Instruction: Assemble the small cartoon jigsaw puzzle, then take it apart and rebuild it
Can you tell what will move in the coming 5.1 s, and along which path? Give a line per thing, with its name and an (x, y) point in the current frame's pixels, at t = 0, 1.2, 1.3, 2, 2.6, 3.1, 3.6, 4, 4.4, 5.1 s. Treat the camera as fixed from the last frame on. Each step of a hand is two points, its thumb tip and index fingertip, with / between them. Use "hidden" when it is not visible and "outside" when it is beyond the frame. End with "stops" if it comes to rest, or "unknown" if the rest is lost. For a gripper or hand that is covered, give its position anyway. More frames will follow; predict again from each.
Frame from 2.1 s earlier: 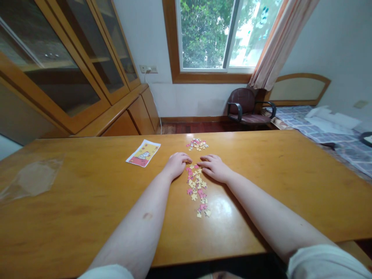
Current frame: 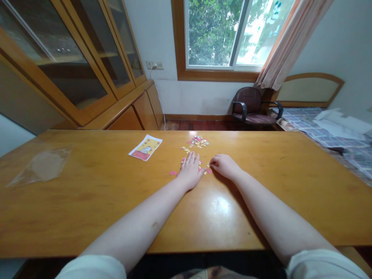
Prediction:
left hand: (205, 168)/(198, 155) (177, 166)/(186, 162) (176, 167)/(185, 162) (189, 175)/(193, 177) (195, 181)/(199, 182) (195, 181)/(200, 172) (196, 180)/(200, 169) (194, 177)/(196, 168) (193, 176)/(196, 169) (193, 175)/(195, 165)
right hand: (212, 164)/(211, 166) (208, 171)/(207, 171) (209, 171)/(209, 171) (208, 168)/(209, 170) (206, 170)/(205, 171) (206, 169)/(203, 165) (206, 173)/(206, 173) (206, 170)/(208, 171) (203, 173)/(203, 171) (205, 169)/(210, 174)

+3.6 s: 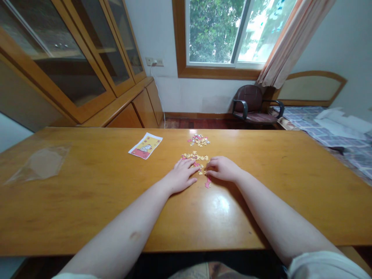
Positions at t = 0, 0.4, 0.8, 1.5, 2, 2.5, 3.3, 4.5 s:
left hand: (196, 179)/(200, 168) (194, 175)/(196, 166) (193, 175)/(196, 168) (193, 174)/(195, 164) (185, 169)/(190, 172) (188, 172)/(194, 166) (179, 167)/(187, 167) (183, 164)/(184, 164)
right hand: (207, 172)/(207, 172) (206, 169)/(208, 170) (203, 172)/(203, 169) (206, 168)/(210, 173) (203, 177)/(200, 175) (204, 170)/(203, 170) (200, 178)/(201, 176) (207, 163)/(207, 160)

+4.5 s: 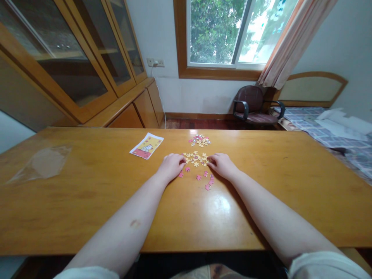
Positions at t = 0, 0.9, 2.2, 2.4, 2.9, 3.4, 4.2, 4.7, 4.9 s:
left hand: (184, 164)/(185, 164) (189, 170)/(189, 170) (190, 180)/(193, 172) (188, 179)/(191, 167) (192, 181)/(194, 173) (196, 181)/(195, 177) (189, 185)/(184, 184) (191, 185)/(190, 185) (196, 194)/(204, 191)
right hand: (208, 163)/(208, 160) (205, 171)/(201, 168) (200, 187)/(200, 175) (206, 190)/(203, 174) (217, 169)/(214, 167) (215, 176)/(209, 176) (220, 178)/(218, 177) (210, 181)/(206, 181) (214, 180)/(208, 181)

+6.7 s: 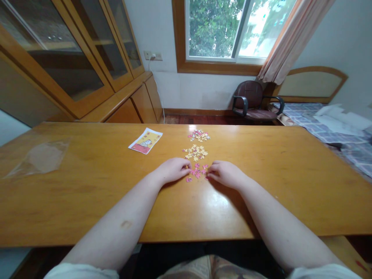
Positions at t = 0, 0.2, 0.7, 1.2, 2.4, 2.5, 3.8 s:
left hand: (190, 172)/(190, 172) (190, 170)/(191, 170) (189, 181)/(188, 180) (192, 173)/(191, 173) (190, 173)/(189, 174) (190, 174)/(190, 174) (191, 175)/(192, 174)
right hand: (208, 176)/(208, 176) (209, 171)/(209, 173) (215, 170)/(214, 170) (215, 172)/(214, 172) (196, 195)/(191, 182) stops

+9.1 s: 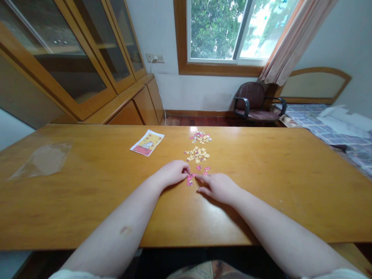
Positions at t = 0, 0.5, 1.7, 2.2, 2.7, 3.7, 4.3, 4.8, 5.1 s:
pink puzzle piece: hidden (207, 172) hidden (208, 172) (207, 172) (205, 175) (204, 179) stops
left hand: (187, 175)/(189, 176) (191, 182)/(193, 173) (193, 179)/(194, 172) (198, 179)/(203, 175) (214, 210)/(210, 209) (221, 220)/(215, 196) (224, 223)/(217, 195) stops
right hand: (198, 190)/(196, 176) (210, 175)/(209, 174) (202, 187)/(197, 179) (209, 172)/(208, 172) (206, 172)/(204, 173) (207, 175)/(205, 175) (205, 178)/(203, 178) (205, 179)/(205, 178) (206, 179)/(206, 178)

